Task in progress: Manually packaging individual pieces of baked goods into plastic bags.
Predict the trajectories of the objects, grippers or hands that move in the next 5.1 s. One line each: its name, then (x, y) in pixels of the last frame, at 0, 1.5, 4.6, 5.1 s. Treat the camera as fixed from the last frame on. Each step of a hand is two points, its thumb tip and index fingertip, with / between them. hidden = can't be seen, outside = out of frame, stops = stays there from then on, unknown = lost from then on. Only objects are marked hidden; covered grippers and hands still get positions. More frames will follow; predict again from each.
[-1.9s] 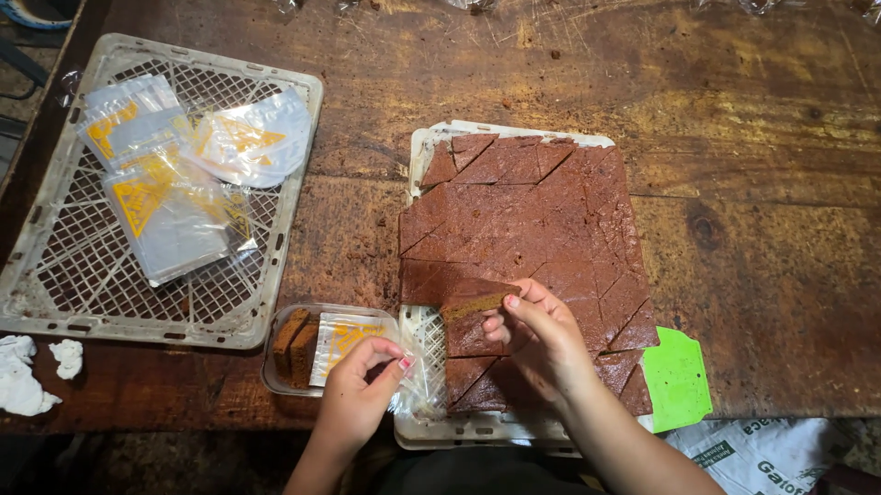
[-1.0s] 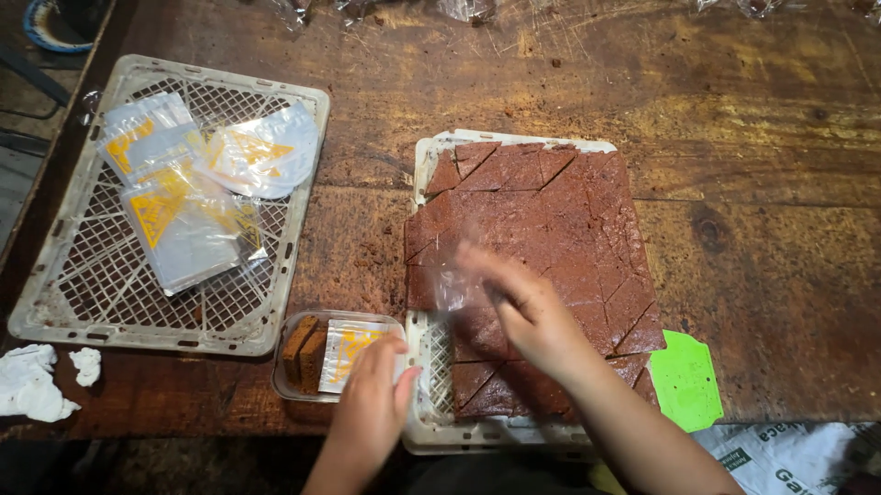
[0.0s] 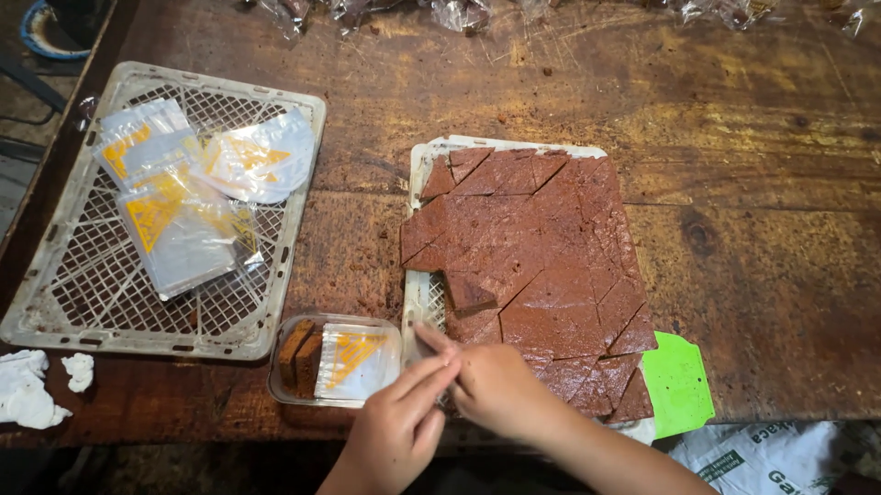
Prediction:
triangular brown cake piece: hidden hidden (464, 354) (519, 188)
left hand: (426, 397)/(450, 358) (373, 390)/(381, 381) unknown
right hand: (455, 376)/(447, 375) (450, 251)/(449, 251) (472, 360)/(458, 339) (507, 341)/(479, 298)

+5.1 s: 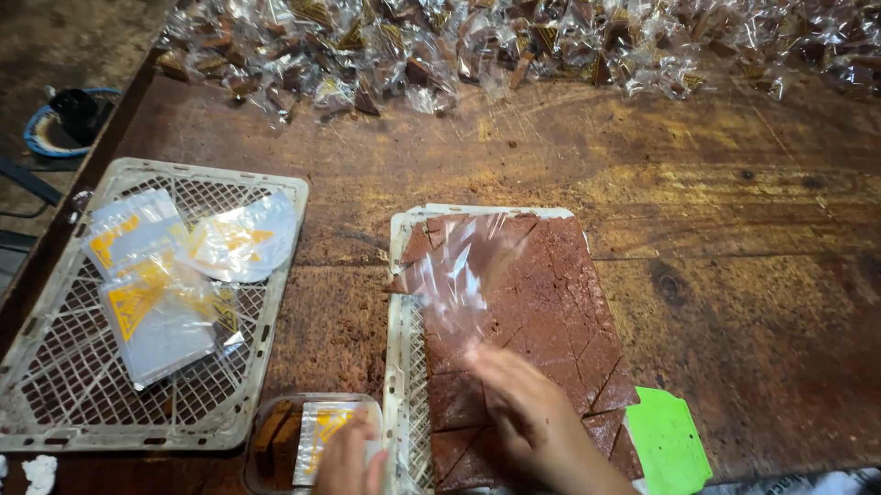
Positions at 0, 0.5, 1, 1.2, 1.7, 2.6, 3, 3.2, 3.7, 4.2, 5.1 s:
triangular brown cake piece: hidden (477, 419) (428, 416) (452, 412) hidden hidden hidden hidden hidden hidden hidden
triangular brown cake piece: hidden hidden hidden hidden hidden (455, 394) (507, 360) (505, 365) (434, 460) hidden hidden
triangular brown cake piece: hidden hidden hidden hidden hidden hidden (489, 391) (491, 385) (491, 385) (491, 385) (468, 246)
clear bag with yellow print: (330, 435) (341, 433) (411, 419) (458, 422) hidden hidden hidden hidden hidden hidden hidden
clear bag with yellow print: hidden hidden hidden hidden hidden (342, 439) (354, 442) (371, 445) (428, 460) hidden hidden
clear bag with yellow print: hidden hidden hidden hidden hidden hidden hidden hidden (337, 443) (346, 439) (464, 242)
left hand: (381, 457)/(381, 444) (369, 462)/(370, 460) (399, 443)/(417, 392) (445, 493)/(472, 456) (368, 471)/(378, 463) (369, 472)/(369, 471) (379, 474)/(388, 466) (391, 471)/(400, 462) (412, 467)/(424, 413) (375, 475)/(373, 481) (390, 472)/(388, 447)
right hand: (488, 413)/(457, 370) (496, 441)/(476, 412) (461, 440)/(439, 418) (471, 425)/(457, 401) (480, 461)/(463, 410) (455, 444)/(457, 407) (518, 377)/(533, 358) (515, 363)/(527, 351) (472, 480)/(436, 450) (530, 384)/(492, 339) (486, 351)/(451, 314)

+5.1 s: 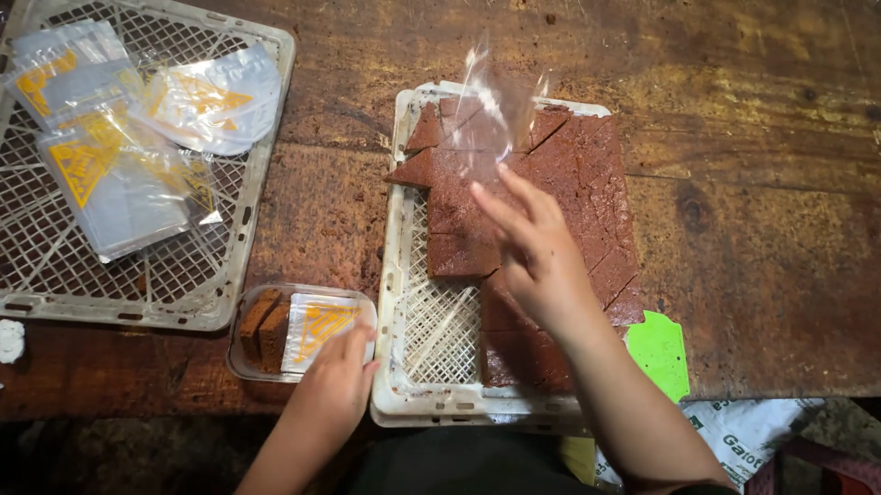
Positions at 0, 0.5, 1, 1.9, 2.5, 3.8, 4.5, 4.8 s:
triangular brown cake piece: hidden (502, 229) (512, 214) (535, 184) (455, 268) hidden hidden hidden
clear bag with yellow print: (324, 331) (341, 336) (393, 326) hidden hidden hidden hidden hidden
clear bag with yellow print: hidden hidden (319, 333) (326, 329) (453, 290) hidden hidden hidden
left hand: (380, 364)/(378, 341) (341, 370)/(351, 362) (385, 351)/(411, 316) (351, 362)/(356, 352) (401, 365)/(414, 339) (360, 359)/(378, 328) (362, 377)/(365, 377) (354, 362)/(347, 360)
right hand: (498, 254)/(464, 207) (518, 243)/(532, 231) (536, 281)/(540, 267) (519, 199)/(525, 183) (484, 293)/(430, 269) (465, 305)/(469, 294) (450, 303)/(430, 267) (432, 314)/(422, 289)

